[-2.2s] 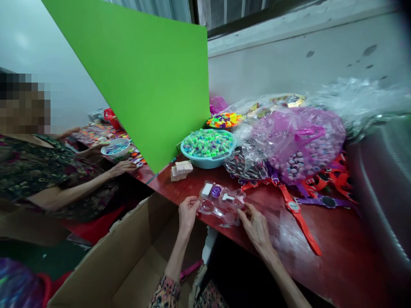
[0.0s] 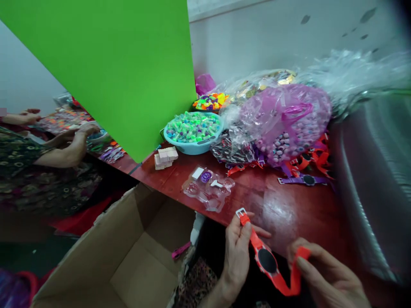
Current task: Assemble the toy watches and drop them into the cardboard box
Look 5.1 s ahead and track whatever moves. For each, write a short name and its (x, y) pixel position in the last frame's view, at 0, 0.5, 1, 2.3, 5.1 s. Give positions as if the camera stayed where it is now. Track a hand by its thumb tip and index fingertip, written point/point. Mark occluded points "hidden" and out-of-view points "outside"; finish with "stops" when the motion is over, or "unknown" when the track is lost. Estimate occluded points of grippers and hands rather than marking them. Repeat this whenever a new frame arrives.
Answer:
orange toy watch: (267, 261) (269, 270) (260, 269) (275, 261) (182, 227)
purple toy watch: (308, 181) (308, 181) (308, 181) (308, 181) (295, 179)
left hand: (248, 219)/(252, 215) (257, 237)/(267, 222) (255, 245)/(262, 258) (283, 249)/(280, 252) (171, 231)/(173, 231)

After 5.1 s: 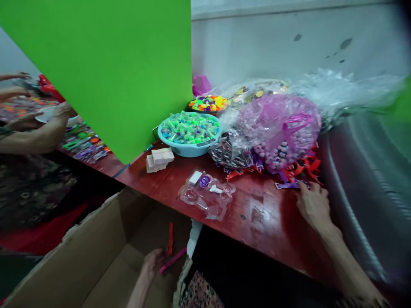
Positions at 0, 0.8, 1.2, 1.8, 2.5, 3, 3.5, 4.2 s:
purple toy watch: (295, 185) (333, 228) (315, 241) (306, 256) (296, 269) (292, 280) (313, 291) (307, 289)
left hand: (162, 243)/(164, 242) (310, 245)/(317, 248) (279, 216)/(275, 215) (294, 252)/(291, 254) (284, 238)/(280, 234) (271, 229)/(276, 229) (291, 254)/(295, 244) (289, 264)/(301, 267)
right hand: (298, 193)/(297, 186) (345, 225)/(332, 218) (337, 251)/(324, 250) (305, 256)/(285, 255) (327, 287)/(304, 269) outside/(301, 287) (312, 268)/(297, 280) (302, 275)/(303, 302)

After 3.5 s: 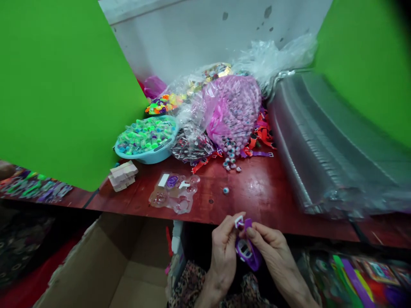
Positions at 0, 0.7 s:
left hand: (236, 224)/(243, 213) (241, 232)/(254, 230)
right hand: (246, 230)/(242, 243) (250, 236)/(256, 257)

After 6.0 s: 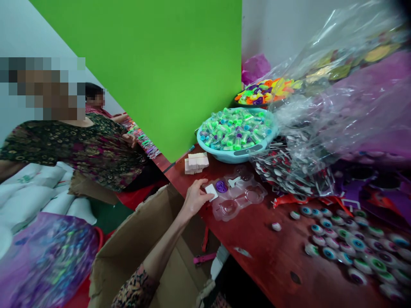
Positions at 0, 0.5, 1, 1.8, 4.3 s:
clear plastic blister tray: (234, 193) (235, 193) (275, 179) stops
left hand: (212, 194)/(209, 181) (213, 186)/(209, 187) (364, 187)/(353, 144) outside outside

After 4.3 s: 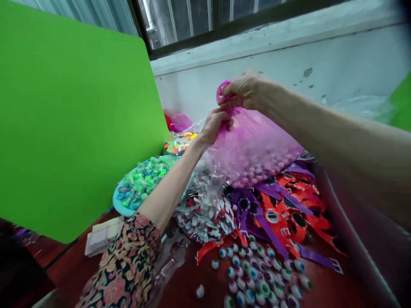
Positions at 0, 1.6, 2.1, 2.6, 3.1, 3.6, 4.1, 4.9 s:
pink plastic bag of toy eyeballs: (257, 147) (249, 153) (253, 150) (253, 150) (246, 157) (249, 158) (247, 158) (255, 159)
left hand: (230, 118)/(230, 115) (229, 121)/(234, 114) (225, 114)/(226, 119) (214, 128)/(213, 138) (224, 121)/(224, 123) (226, 126)/(229, 134) unknown

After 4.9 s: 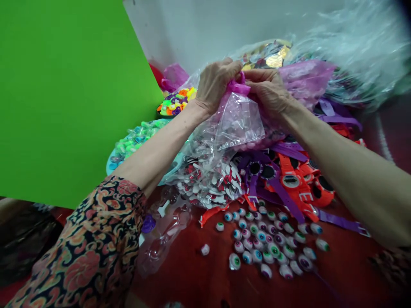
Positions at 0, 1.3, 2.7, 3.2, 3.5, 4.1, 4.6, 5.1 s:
pink plastic bag of toy eyeballs: (273, 107) (261, 102) stops
clear bag of silver toy parts: (210, 174) (208, 153) (206, 149) (215, 151) stops
left hand: (242, 75)/(245, 84) (245, 173)/(247, 147) (244, 176)/(240, 156) (161, 240)/(161, 212) (105, 233)/(103, 212) outside unknown
right hand: (237, 87)/(231, 79) (272, 151)/(300, 130) (274, 144)/(290, 134) (257, 210)/(265, 208) (278, 272)/(285, 265) outside outside unknown

